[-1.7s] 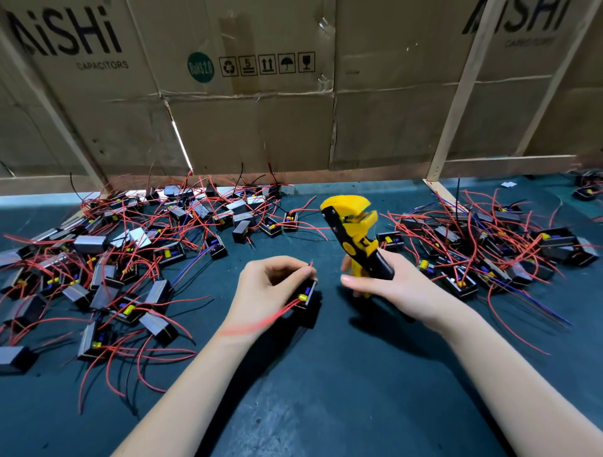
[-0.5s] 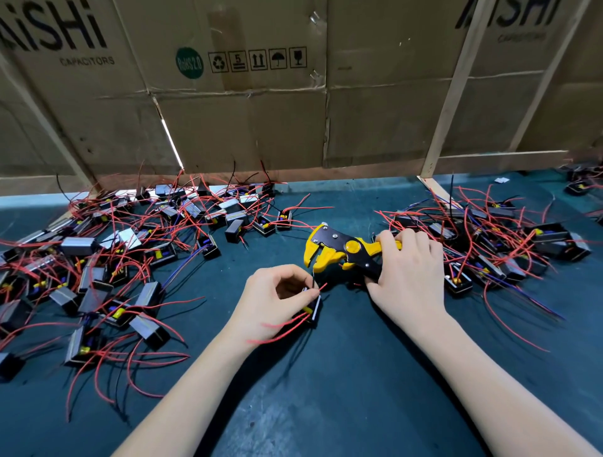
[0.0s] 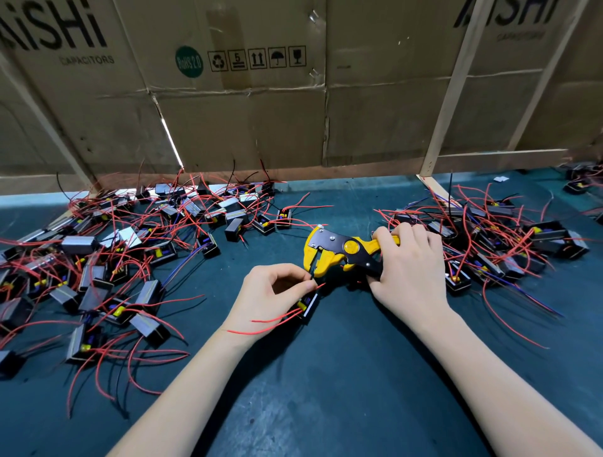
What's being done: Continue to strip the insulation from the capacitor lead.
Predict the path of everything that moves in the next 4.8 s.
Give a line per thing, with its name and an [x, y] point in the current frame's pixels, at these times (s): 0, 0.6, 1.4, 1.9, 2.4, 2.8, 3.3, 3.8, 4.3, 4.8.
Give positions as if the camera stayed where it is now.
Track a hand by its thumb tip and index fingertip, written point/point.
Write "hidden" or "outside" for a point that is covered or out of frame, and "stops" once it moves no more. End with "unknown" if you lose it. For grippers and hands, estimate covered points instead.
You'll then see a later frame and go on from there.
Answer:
yellow and black wire stripper: [346, 253] [346, 257] [360, 242] [353, 243] [350, 248] [359, 233] [369, 227] [367, 231] stops
black capacitor with red leads: [308, 304] [306, 306] [299, 287] [303, 287] [304, 287] [324, 279] [370, 276] stops
black capacitor with red, black and blue leads: [208, 246] [208, 246] [208, 246] [208, 246] [208, 246] [208, 246] [210, 246] [267, 260] [280, 283] [288, 292]
left hand: [311, 284]/[311, 287] [312, 284]/[313, 289] [301, 269]/[302, 273] [307, 270]/[307, 271] [306, 271]/[306, 272] [305, 272]/[304, 253] [215, 262]/[205, 243] [271, 269]/[272, 261] [297, 285]/[294, 275] [307, 278]/[312, 278]
right hand: [376, 273]/[387, 244] [372, 278]/[386, 262] [376, 266]/[396, 242] [370, 268]/[389, 246] [366, 270]/[383, 259] [380, 262]/[400, 236] [381, 253]/[400, 231] [379, 257]/[396, 238] stops

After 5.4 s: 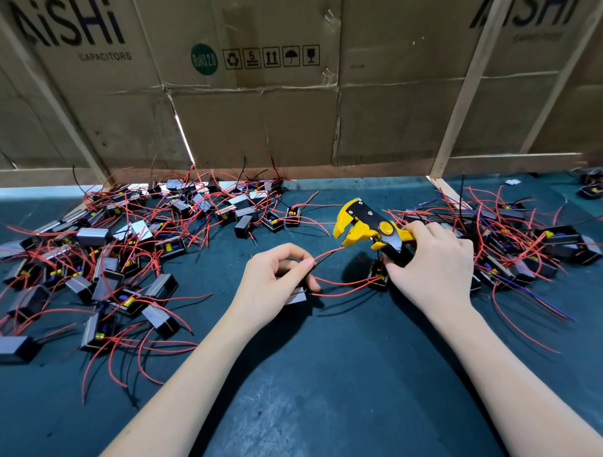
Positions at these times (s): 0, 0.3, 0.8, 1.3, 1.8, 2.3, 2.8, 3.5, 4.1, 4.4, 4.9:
black capacitor with red, black and blue leads: [295, 293] [294, 294] [295, 295] [296, 297] [299, 302] [299, 301] [299, 299] [301, 299] [301, 304] [302, 304] [293, 280]
left hand: [309, 261]/[311, 269] [310, 262]/[311, 271] [310, 263]/[312, 273] [314, 267]/[315, 277] [320, 273]/[320, 281] [317, 270]/[317, 279] [309, 264]/[310, 274] [310, 262]/[311, 271] [312, 270]/[311, 278] [314, 268]/[313, 277] [310, 266]/[318, 269]
right hand: [387, 256]/[407, 238] [389, 256]/[408, 236] [389, 257]/[410, 237] [387, 258]/[408, 238] [387, 261]/[406, 240] [387, 258]/[407, 238] [397, 265]/[413, 237] [396, 261]/[415, 238] [393, 258]/[413, 244] [393, 263]/[412, 256] [397, 261]/[418, 238]

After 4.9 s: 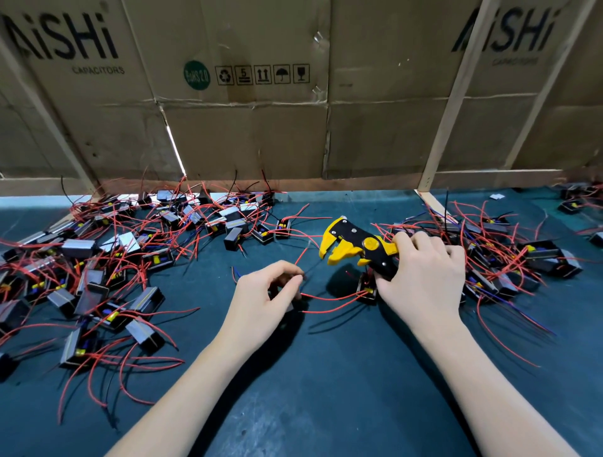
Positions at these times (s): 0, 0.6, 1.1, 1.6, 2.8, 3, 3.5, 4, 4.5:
yellow and black wire stripper: [364, 247] [360, 252] [372, 243] [426, 209] [357, 249] [401, 232] [351, 260] [339, 264] [338, 269]
black capacitor with red, black and blue leads: [280, 294] [278, 297] [276, 286] [342, 231] stops
black capacitor with red leads: [233, 238] [233, 238] [233, 238] [233, 238] [263, 285] [259, 284] [276, 286] [280, 289] [280, 292]
left hand: [298, 280]/[305, 283] [300, 282]/[304, 287] [297, 274]/[297, 278] [238, 237]/[234, 211] [255, 288]/[268, 281] [274, 289]/[281, 284] [286, 278]/[285, 283] [295, 281]/[292, 288] [296, 282]/[293, 290]
right hand: [385, 274]/[405, 252] [382, 279]/[400, 266] [389, 273]/[411, 248] [414, 230]/[437, 228] [343, 257]/[342, 286] [376, 236]/[371, 255] [357, 283]/[380, 265] [354, 291]/[375, 270] [352, 297]/[374, 283]

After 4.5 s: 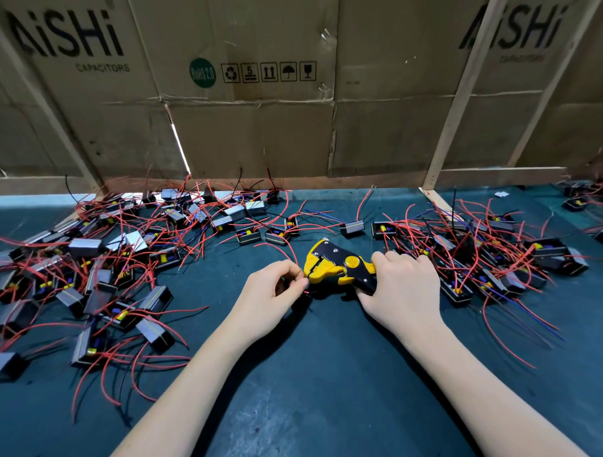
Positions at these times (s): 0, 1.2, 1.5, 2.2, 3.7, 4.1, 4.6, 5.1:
yellow and black wire stripper: [346, 267] [356, 262] [359, 259] [348, 266] [398, 256] [411, 226] [377, 249] [372, 251]
black capacitor with red leads: [249, 236] [249, 236] [249, 236] [249, 236] [293, 289] [304, 290] [298, 297] [297, 325]
left hand: [304, 280]/[302, 288] [299, 289]/[309, 292] [312, 287]/[307, 295] [312, 289]/[305, 296] [299, 270]/[289, 287] [316, 284]/[320, 276] [299, 271]/[303, 282] [323, 293]/[313, 300]
right hand: [360, 295]/[382, 281] [368, 285]/[390, 265] [376, 287]/[394, 263] [368, 291]/[388, 284] [384, 272]/[397, 292] [383, 247]/[393, 261] [379, 272]/[404, 261] [374, 272]/[398, 260]

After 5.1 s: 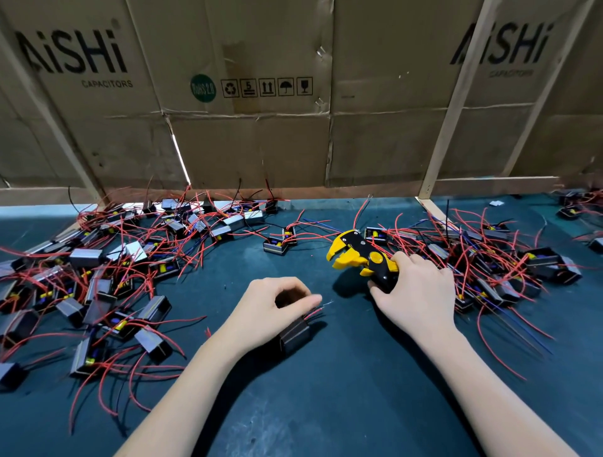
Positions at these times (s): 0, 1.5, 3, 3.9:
yellow and black wire stripper: [368, 260] [348, 271] [354, 271] [347, 275]
black capacitor with red leads: [294, 335] [292, 306] [293, 297] [287, 293]
left hand: [319, 302]/[310, 309] [303, 293]/[311, 310] [309, 286]/[304, 291] [305, 286]/[305, 292]
right hand: [371, 281]/[394, 269] [359, 297]/[378, 277] [372, 298]/[390, 278] [357, 294]/[377, 291]

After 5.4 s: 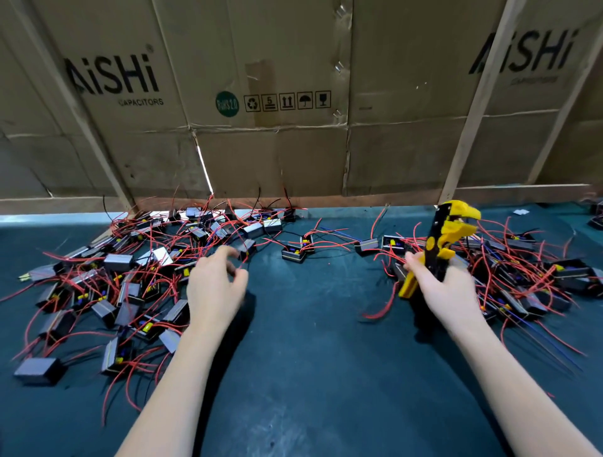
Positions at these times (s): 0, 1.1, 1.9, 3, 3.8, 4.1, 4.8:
yellow and black wire stripper: [440, 245] [389, 266] [400, 256] [374, 273] [373, 277] [385, 272] [371, 281]
black capacitor with red leads: [245, 248] [295, 307] [299, 327] [292, 346] stops
left hand: [241, 272]/[245, 262] [295, 299]/[301, 290] [318, 291]/[313, 295] [329, 289]/[328, 302] [334, 294]/[333, 309] [328, 290]/[329, 303] [327, 293]/[325, 307]
right hand: [407, 254]/[407, 270] [362, 293]/[366, 307] [396, 275]/[418, 281] [381, 298]/[405, 288] [383, 296]/[405, 293] [391, 297]/[417, 289] [380, 303]/[401, 298]

